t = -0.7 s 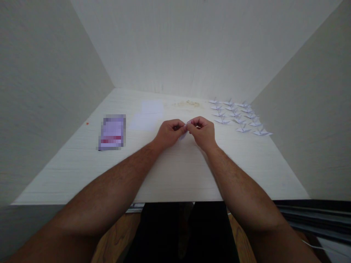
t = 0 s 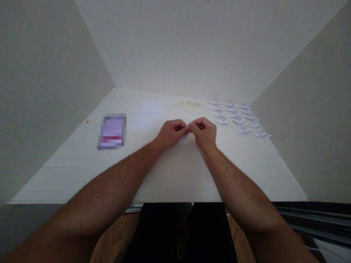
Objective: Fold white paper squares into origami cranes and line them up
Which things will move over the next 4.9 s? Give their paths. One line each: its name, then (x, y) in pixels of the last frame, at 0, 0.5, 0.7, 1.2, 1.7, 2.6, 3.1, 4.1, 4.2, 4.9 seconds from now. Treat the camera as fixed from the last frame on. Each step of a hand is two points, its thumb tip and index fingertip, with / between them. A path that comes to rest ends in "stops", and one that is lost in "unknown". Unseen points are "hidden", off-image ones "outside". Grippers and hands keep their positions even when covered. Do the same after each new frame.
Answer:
partly folded white paper crane: (186, 132) (185, 133) (186, 133) (186, 136) (185, 134) (186, 127) (184, 126) (186, 124) (186, 124) (185, 127)
left hand: (192, 130)/(186, 133) (192, 127)/(186, 131) (193, 127)/(187, 131) (192, 133)/(186, 136) (191, 130)/(186, 134) (189, 127)/(184, 128) (187, 125)/(181, 129) (186, 129)/(181, 122) (186, 128)/(181, 123) (186, 129)/(182, 126)
right hand: (191, 124)/(191, 127) (190, 123)/(191, 128) (192, 122)/(192, 127) (190, 123)/(192, 128) (189, 122)/(190, 126) (188, 126)/(189, 128) (186, 128)/(188, 131) (186, 126)/(190, 126) (186, 126)/(190, 126) (186, 129)/(188, 127)

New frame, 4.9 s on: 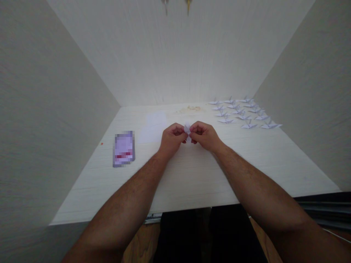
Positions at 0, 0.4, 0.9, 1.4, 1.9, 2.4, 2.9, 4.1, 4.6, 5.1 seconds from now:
left hand: (189, 135)/(185, 133) (189, 135)/(187, 133) (188, 136)/(188, 134) (190, 136)/(188, 134) (189, 133)/(185, 131) (188, 133)/(184, 130) (188, 132)/(180, 124) (191, 133)/(187, 135) (189, 132)/(187, 136) (186, 131)/(188, 130)

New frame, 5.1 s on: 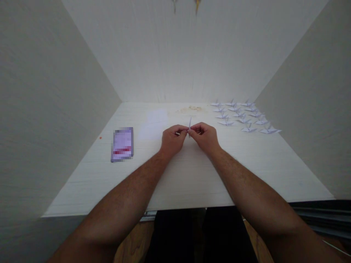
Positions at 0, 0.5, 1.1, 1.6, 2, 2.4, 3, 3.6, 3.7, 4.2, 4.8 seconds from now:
partly folded white paper crane: (189, 128) (189, 130) (189, 134) (189, 136) (190, 138) (190, 138) (188, 136) (188, 135) (188, 135) (189, 138) (190, 135)
right hand: (189, 130)/(191, 131) (190, 133)/(191, 134) (190, 134)/(193, 132) (190, 135)/(192, 133) (193, 136)/(192, 133) (193, 136)/(191, 134) (189, 136)/(191, 131) (189, 133)/(192, 133) (188, 133)/(192, 134) (188, 133)/(192, 135) (190, 131)/(192, 132)

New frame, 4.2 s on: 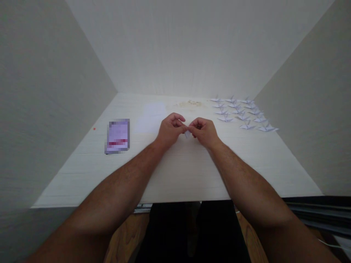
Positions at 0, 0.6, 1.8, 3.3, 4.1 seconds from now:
partly folded white paper crane: (187, 132) (188, 128) (187, 125) (186, 125) (187, 122)
right hand: (187, 127)/(190, 129) (189, 125)/(190, 126) (188, 124)/(190, 126) (188, 124)/(190, 126) (191, 123)/(195, 122)

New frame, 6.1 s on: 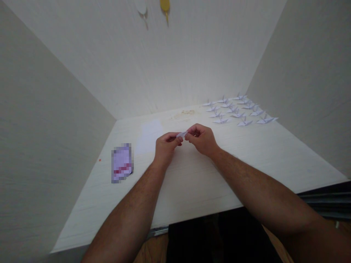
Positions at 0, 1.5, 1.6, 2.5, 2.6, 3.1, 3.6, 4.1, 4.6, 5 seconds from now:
partly folded white paper crane: (182, 135) (183, 135) (183, 135) (184, 137) (184, 136) (183, 139) (183, 141) stops
left hand: (184, 137)/(181, 135) (185, 137)/(183, 139) (185, 138)/(183, 140) (187, 140)/(184, 142) (187, 139)/(184, 142) (185, 140)/(182, 143) (183, 140)/(184, 144) (184, 141)/(184, 145) (184, 142)/(184, 146) (186, 141)/(185, 143)
right hand: (185, 135)/(188, 135) (186, 135)/(186, 137) (187, 135)/(187, 137) (186, 136)/(187, 139) (186, 136)/(187, 140) (184, 141)/(186, 138) (183, 143)/(185, 138) (183, 145)/(185, 139) (183, 145)/(186, 139) (186, 141)/(188, 138)

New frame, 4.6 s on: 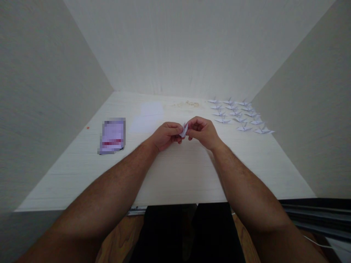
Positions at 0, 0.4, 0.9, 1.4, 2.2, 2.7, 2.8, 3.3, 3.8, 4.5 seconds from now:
left hand: (186, 130)/(183, 135) (188, 130)/(184, 132) (188, 130)/(185, 133) (188, 128)/(184, 130) (187, 126)/(184, 127) (187, 125)/(185, 125) (186, 125)/(184, 125) (187, 127)/(185, 127) (186, 127)/(184, 128) (186, 128)/(183, 129)
right hand: (184, 133)/(188, 128) (187, 129)/(190, 128) stops

